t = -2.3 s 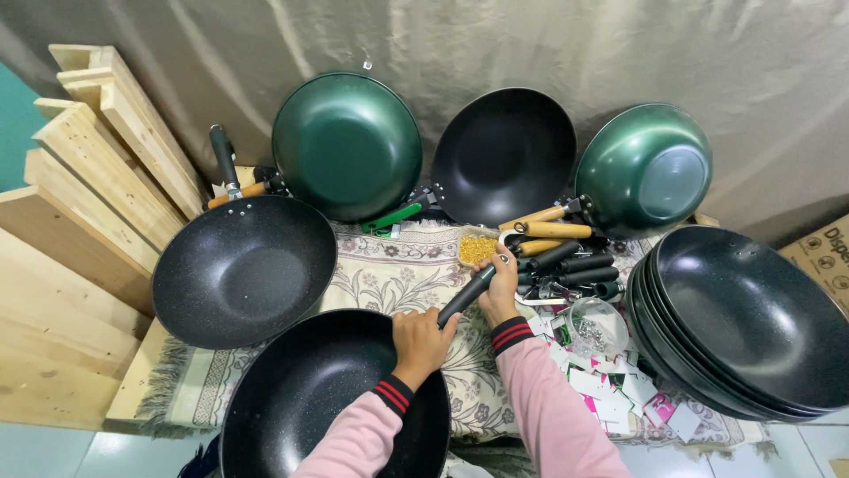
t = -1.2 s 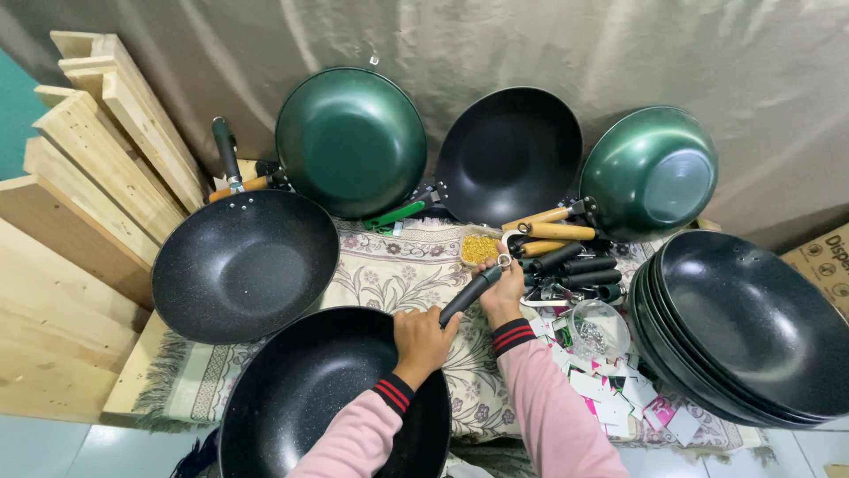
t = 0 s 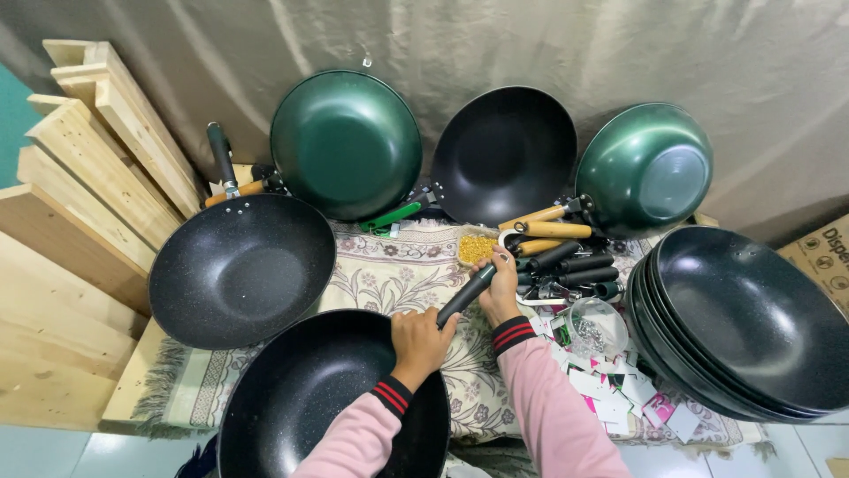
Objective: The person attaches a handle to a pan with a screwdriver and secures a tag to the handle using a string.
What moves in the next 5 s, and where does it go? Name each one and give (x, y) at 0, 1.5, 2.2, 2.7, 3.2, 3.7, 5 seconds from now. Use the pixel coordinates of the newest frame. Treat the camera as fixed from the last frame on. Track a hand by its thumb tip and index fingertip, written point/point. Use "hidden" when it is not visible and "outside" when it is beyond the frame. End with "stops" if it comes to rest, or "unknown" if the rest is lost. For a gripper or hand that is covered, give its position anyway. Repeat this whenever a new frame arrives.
right hand: (496, 251)/(496, 248) (512, 255)/(493, 243) (512, 260)/(490, 244) (491, 255)/(496, 250) (494, 252)/(496, 245) (500, 252)/(497, 248) (511, 259)/(492, 242)

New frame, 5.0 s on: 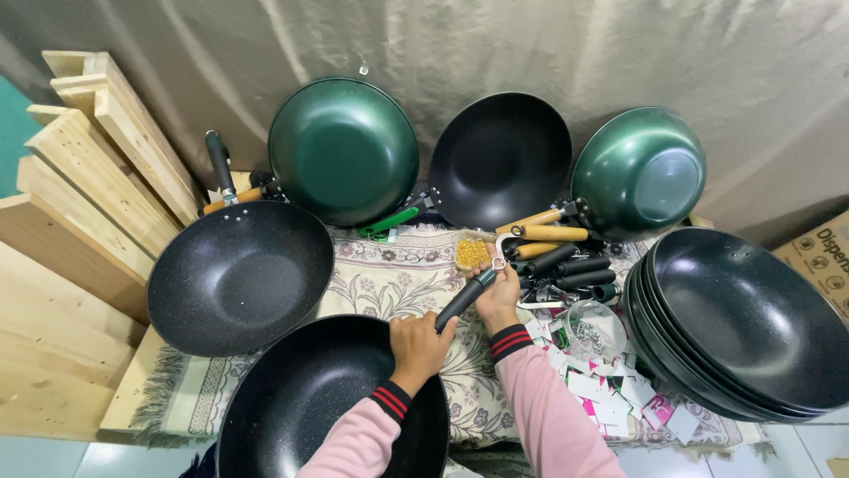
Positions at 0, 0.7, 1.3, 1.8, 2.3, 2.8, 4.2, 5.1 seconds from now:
left hand: (454, 320)/(433, 329) (455, 321)/(435, 332) (481, 299)/(460, 291) (495, 284)/(474, 289) (496, 278)/(477, 279) (492, 278)/(474, 281) (449, 330)/(430, 326) (447, 331)/(429, 333)
right hand: (507, 262)/(489, 245) (494, 255)/(494, 254) (492, 259)/(497, 258) (494, 261)/(502, 265) (494, 254)/(505, 266) (505, 248)/(497, 246) (485, 262)/(497, 256) (490, 256)/(493, 254)

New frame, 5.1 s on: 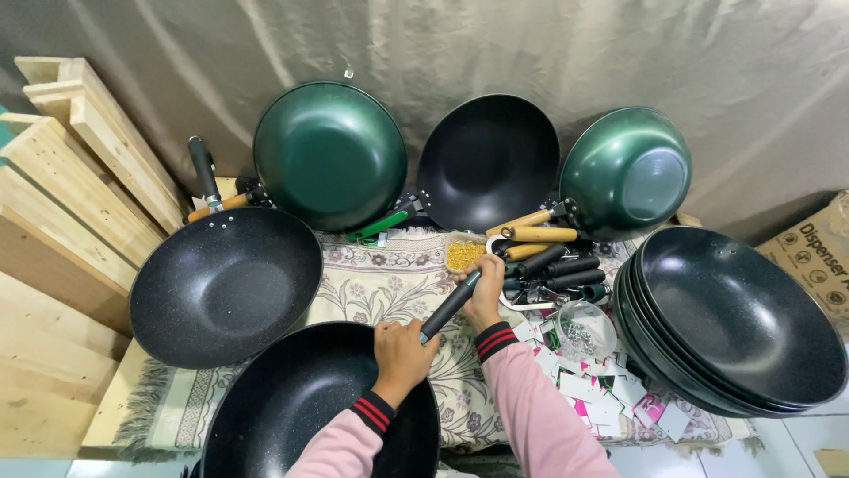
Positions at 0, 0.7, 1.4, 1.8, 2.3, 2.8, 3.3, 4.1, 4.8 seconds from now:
right hand: (479, 257)/(483, 255) (500, 258)/(476, 248) (485, 259)/(481, 256) (495, 257)/(482, 259) (492, 255)/(473, 260) (484, 259)/(481, 250) (484, 254)/(475, 246) (474, 270)/(479, 265) (467, 264)/(482, 252)

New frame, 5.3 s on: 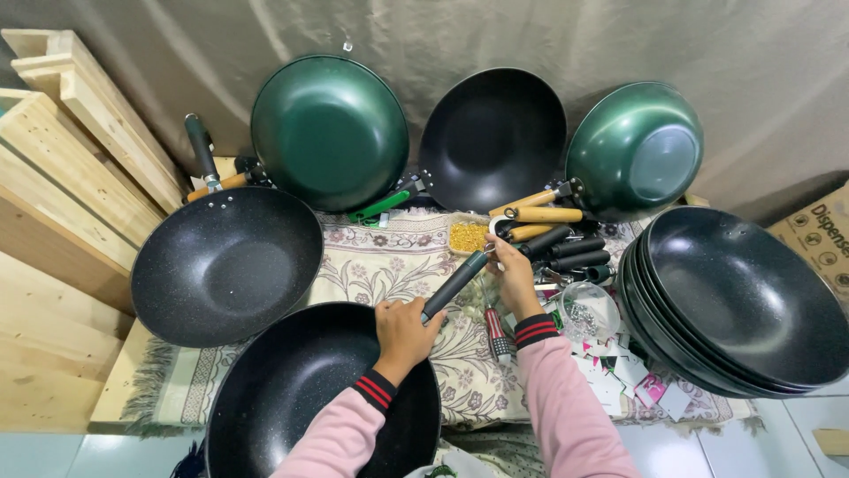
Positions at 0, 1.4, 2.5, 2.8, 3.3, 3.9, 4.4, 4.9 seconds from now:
right hand: (495, 242)/(487, 235) (497, 239)/(486, 238) (498, 239)/(485, 239) (496, 240)/(486, 244) (483, 238)/(494, 253) (506, 240)/(484, 241) (506, 245)/(491, 238) (500, 251)/(488, 234)

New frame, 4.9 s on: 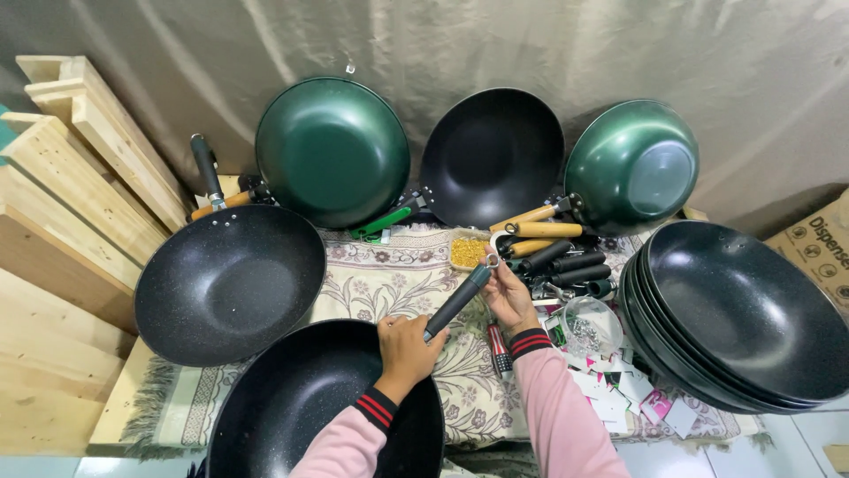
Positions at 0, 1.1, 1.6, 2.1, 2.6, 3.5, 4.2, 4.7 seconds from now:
left hand: (448, 330)/(428, 328) (479, 286)/(465, 282) (475, 289)/(459, 286) (476, 291)/(461, 287) (477, 290)/(460, 288) (477, 293)/(461, 290) (483, 295)/(465, 277) (484, 292)/(462, 288)
right hand: (500, 263)/(487, 247) (490, 262)/(483, 251) (483, 252)/(484, 255) (477, 256)/(481, 249) (492, 257)/(478, 257) (496, 254)/(478, 259) (483, 257)/(491, 273) (501, 255)/(480, 256)

